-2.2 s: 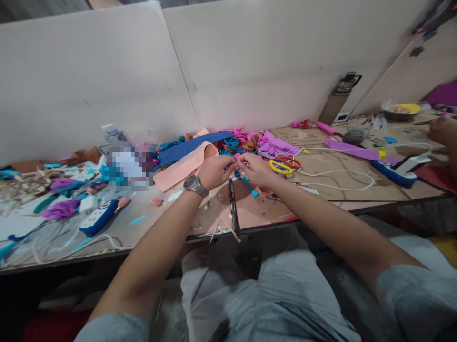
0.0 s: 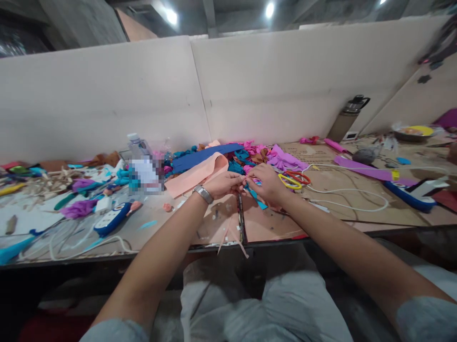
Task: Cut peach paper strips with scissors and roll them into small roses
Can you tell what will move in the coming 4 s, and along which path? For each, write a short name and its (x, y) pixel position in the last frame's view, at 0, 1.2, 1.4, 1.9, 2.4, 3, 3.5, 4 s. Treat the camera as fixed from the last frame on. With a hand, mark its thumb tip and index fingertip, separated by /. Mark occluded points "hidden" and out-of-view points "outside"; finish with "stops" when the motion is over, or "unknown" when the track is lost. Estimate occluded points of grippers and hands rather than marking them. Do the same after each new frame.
left hand: (250, 177)/(245, 186) (250, 176)/(242, 186) (251, 175)/(244, 185) (247, 186)/(243, 190) (247, 181)/(248, 183) (248, 176)/(249, 173) stops

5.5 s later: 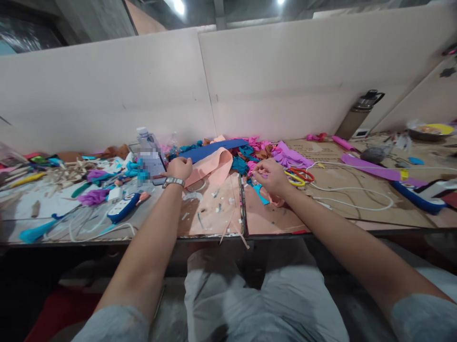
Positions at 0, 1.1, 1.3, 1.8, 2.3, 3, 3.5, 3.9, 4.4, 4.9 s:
left hand: (191, 159)/(190, 164) (252, 172)/(249, 172) (252, 171)/(250, 172) (254, 172)/(254, 172) (254, 170)/(253, 172) stops

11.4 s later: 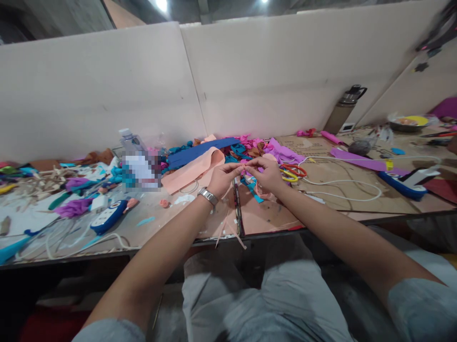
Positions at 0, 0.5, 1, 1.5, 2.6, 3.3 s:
left hand: (245, 169)/(245, 166) (247, 170)/(246, 166) (246, 169)/(245, 166) (237, 161)/(236, 160) (233, 163)/(233, 164) (245, 171)/(246, 168)
right hand: (245, 167)/(246, 166) (244, 167)/(246, 167) (244, 168)/(245, 167) (245, 168)/(245, 163) (263, 165)/(257, 165) (245, 171)/(246, 170)

